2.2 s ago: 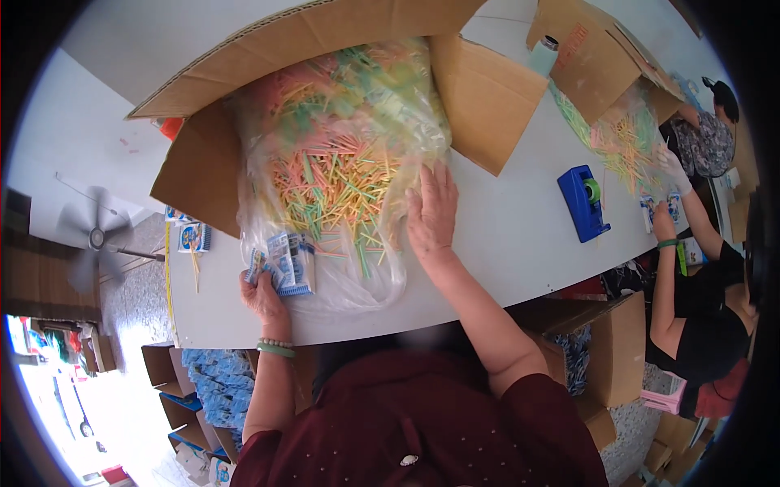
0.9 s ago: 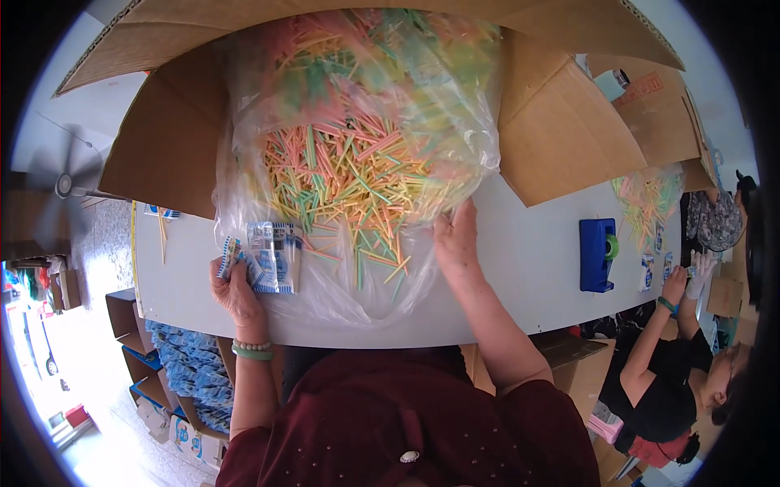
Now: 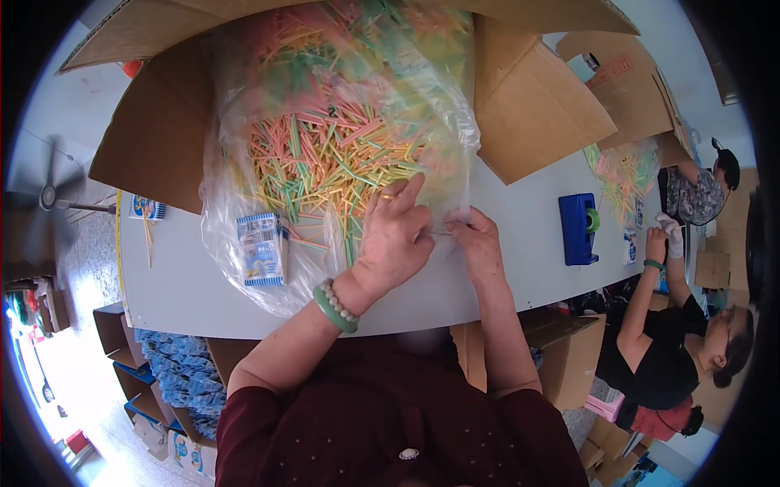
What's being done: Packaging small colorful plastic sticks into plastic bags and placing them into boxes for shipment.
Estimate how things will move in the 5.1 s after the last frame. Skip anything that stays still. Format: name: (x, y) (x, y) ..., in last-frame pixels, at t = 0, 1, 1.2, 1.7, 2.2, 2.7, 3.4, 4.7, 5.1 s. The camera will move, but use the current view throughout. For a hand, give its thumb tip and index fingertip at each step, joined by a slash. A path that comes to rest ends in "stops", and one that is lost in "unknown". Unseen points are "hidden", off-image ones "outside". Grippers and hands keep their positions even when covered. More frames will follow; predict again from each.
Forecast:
small blue-and-white pouch: (441, 234) (461, 217) (476, 224) (478, 234) (493, 247) (473, 262) (411, 284) (366, 258) (313, 260)
left hand: (419, 236)/(420, 230) (451, 227)/(451, 216) (466, 226)/(462, 206) (460, 238)/(462, 237) (475, 246)/(476, 245) (453, 265)/(461, 254) (407, 283)/(413, 273) (355, 266)/(357, 257) (309, 251)/(313, 235)
right hand: (451, 229)/(445, 220) (466, 143)/(473, 137) (470, 145)/(473, 138) (485, 129)/(494, 128) (509, 120)/(507, 121) (457, 184)/(451, 176) (414, 186)/(412, 175) (374, 251)/(374, 230) (371, 250)/(365, 228)

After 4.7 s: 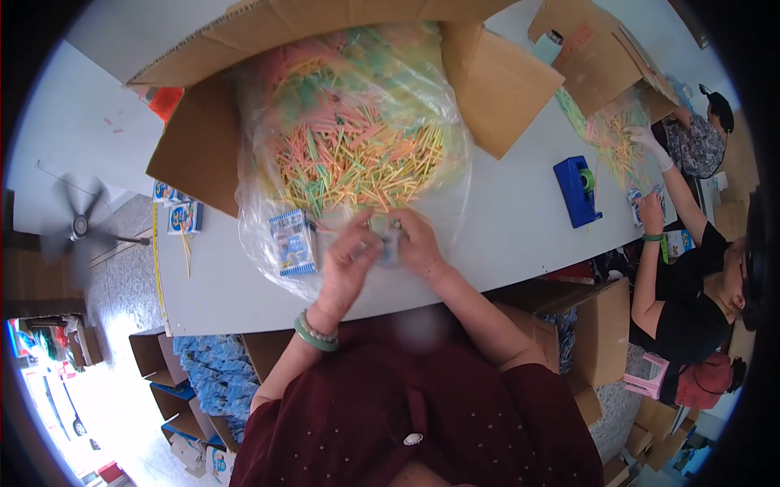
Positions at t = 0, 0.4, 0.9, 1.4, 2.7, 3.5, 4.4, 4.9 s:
small blue-and-white pouch: (385, 241) (337, 245) (351, 247) (353, 245) (355, 235) (365, 254) stops
bunch of colorful plastic sticks: (383, 224) (385, 233) (393, 227) (400, 221) hidden (355, 221) (370, 217) (374, 222)
left hand: (375, 246)/(376, 237) (334, 237)/(336, 223) (347, 236)/(355, 225) (356, 237)/(359, 238) (364, 241)/(357, 242) (376, 249)/(352, 263) (379, 252)/(360, 263) (379, 242)/(385, 237)
right hand: (392, 237)/(389, 217) (390, 236)/(381, 217) (390, 226)/(391, 220) (395, 224)/(396, 221) (388, 215)/(391, 210) (367, 214)/(369, 209) (382, 200)/(379, 201) (375, 225)/(375, 223)

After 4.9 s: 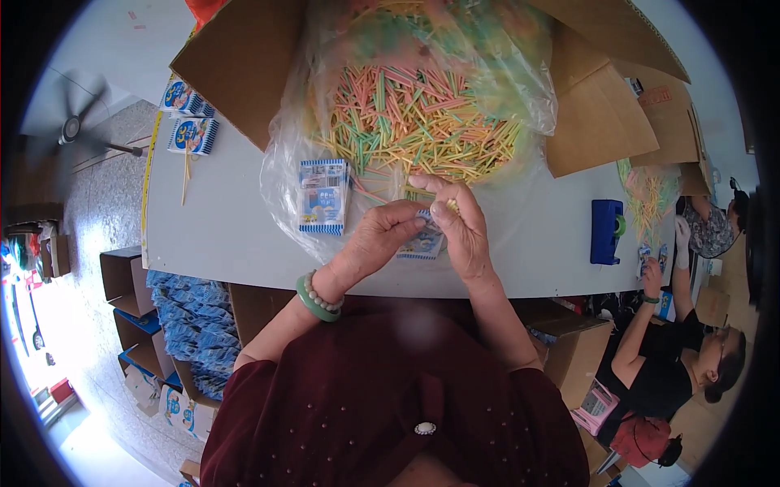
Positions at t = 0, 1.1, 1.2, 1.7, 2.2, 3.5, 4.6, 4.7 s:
small blue-and-white pouch: (422, 236) (417, 224) (420, 232) (369, 250) (235, 230) (224, 234) stops
bunch of colorful plastic sticks: (446, 209) (418, 223) (401, 224) (314, 230) (239, 237) (223, 239) stops
left hand: (424, 223)/(430, 219) (413, 236)/(421, 222) (411, 240)/(418, 227) (365, 251)/(372, 239) (224, 219)/(225, 205) (424, 200)/(421, 169) (423, 182)/(427, 190) (425, 184)/(428, 191)
right hand: (433, 207)/(429, 203) (412, 234)/(417, 219) (403, 238)/(408, 225) (397, 254)/(403, 240) (434, 199)/(434, 179) (421, 206)/(416, 191) (427, 198)/(426, 186) (429, 198)/(428, 185)

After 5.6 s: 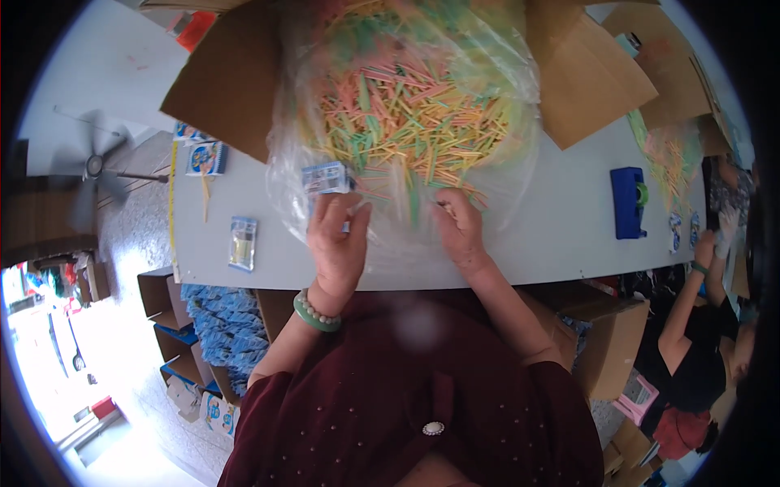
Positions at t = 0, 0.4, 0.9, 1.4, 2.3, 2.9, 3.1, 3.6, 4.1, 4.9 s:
small blue-and-white pouch: hidden hidden hidden (330, 194) (373, 197) (390, 219) (391, 216) (395, 211) (416, 220) (414, 207)
bunch of colorful plastic sticks: (444, 207) (431, 207) (454, 209) (424, 209) (413, 192) (422, 206) (425, 211) (425, 203) (425, 191) (414, 207)
left hand: (371, 211)/(360, 196) (381, 209)/(374, 194) (402, 185)/(398, 178) (330, 189)/(309, 208) (363, 189)/(373, 193) (390, 214)/(388, 212) (392, 215)/(368, 224) (388, 220)/(378, 219) (414, 219)/(406, 222) (397, 208)/(409, 193)
right hand: (435, 208)/(439, 195) (423, 208)/(427, 188) (436, 207)/(434, 198) (422, 211)/(424, 199) (395, 197)/(392, 187) (405, 209)/(411, 208) (404, 213)/(403, 208) (429, 190)/(426, 194) (447, 162)/(438, 168) (426, 217)/(421, 194)

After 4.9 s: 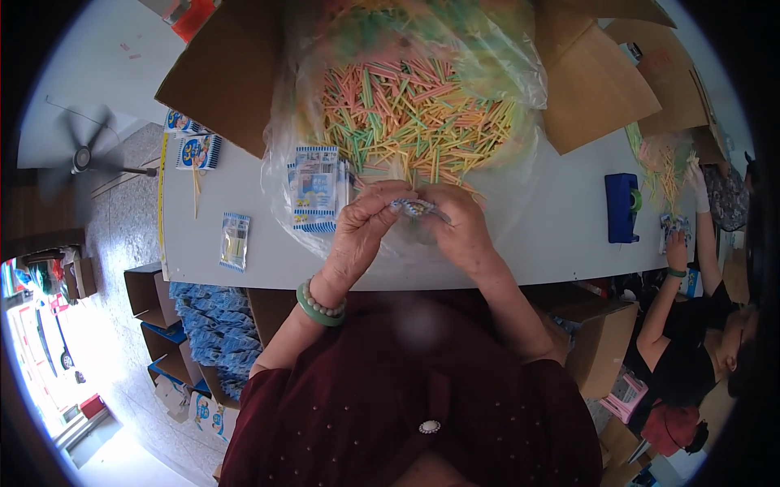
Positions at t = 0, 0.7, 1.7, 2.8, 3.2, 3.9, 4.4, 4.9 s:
small blue-and-white pouch: (416, 208) (296, 225) (230, 227) stops
bunch of colorful plastic sticks: (416, 208) hidden (231, 231) stops
bunch of colorful plastic sticks: hidden hidden hidden (496, 121) (438, 203) hidden hidden (441, 213)
left hand: (397, 209)/(409, 194) (284, 233)/(286, 237) (427, 247)/(436, 245) (424, 252)/(434, 241) (435, 209)/(436, 183) (436, 210)/(434, 188) (439, 221)/(428, 185) (319, 182)/(289, 180)
right hand: (425, 217)/(421, 195) (387, 248)/(382, 241) (451, 169)/(447, 154) (480, 127)/(476, 123) (422, 206)/(422, 202) (421, 205)/(428, 195) (414, 216)/(417, 201) (428, 214)/(431, 206)

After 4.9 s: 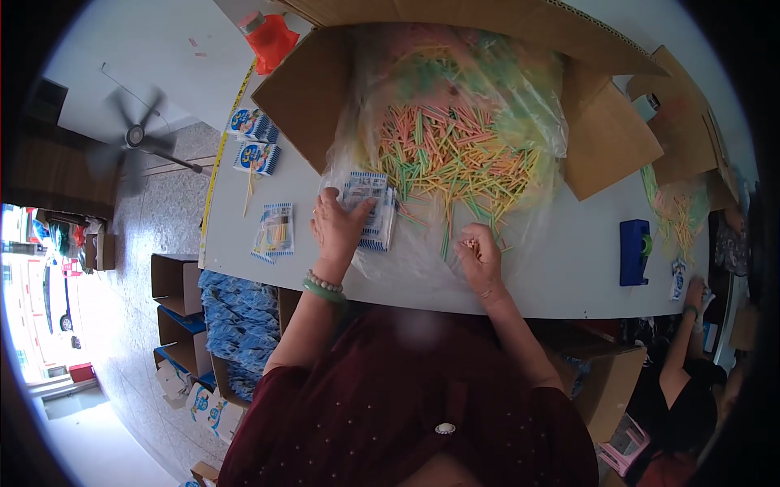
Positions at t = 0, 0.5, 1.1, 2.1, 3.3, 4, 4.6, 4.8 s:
small blue-and-white pouch: (363, 201) (355, 202) (400, 252) (427, 282) (455, 266) (452, 265) (461, 269) (462, 269)
bunch of colorful plastic sticks: (470, 245) (453, 247) hidden hidden hidden (480, 220) stops
left hand: (366, 203)/(339, 196) (343, 199)/(333, 196) (408, 256)/(408, 252) (412, 279)/(425, 274) (435, 260)/(441, 256) (446, 264)/(455, 255) (443, 262)/(448, 256) (443, 266)/(454, 260)
right hand: (459, 244)/(463, 238) (453, 245)/(453, 237) (446, 234)/(458, 231) (445, 246)/(460, 243) (460, 254)/(460, 246) (465, 220)/(463, 219) (471, 220)/(471, 206) (466, 225)/(466, 206)

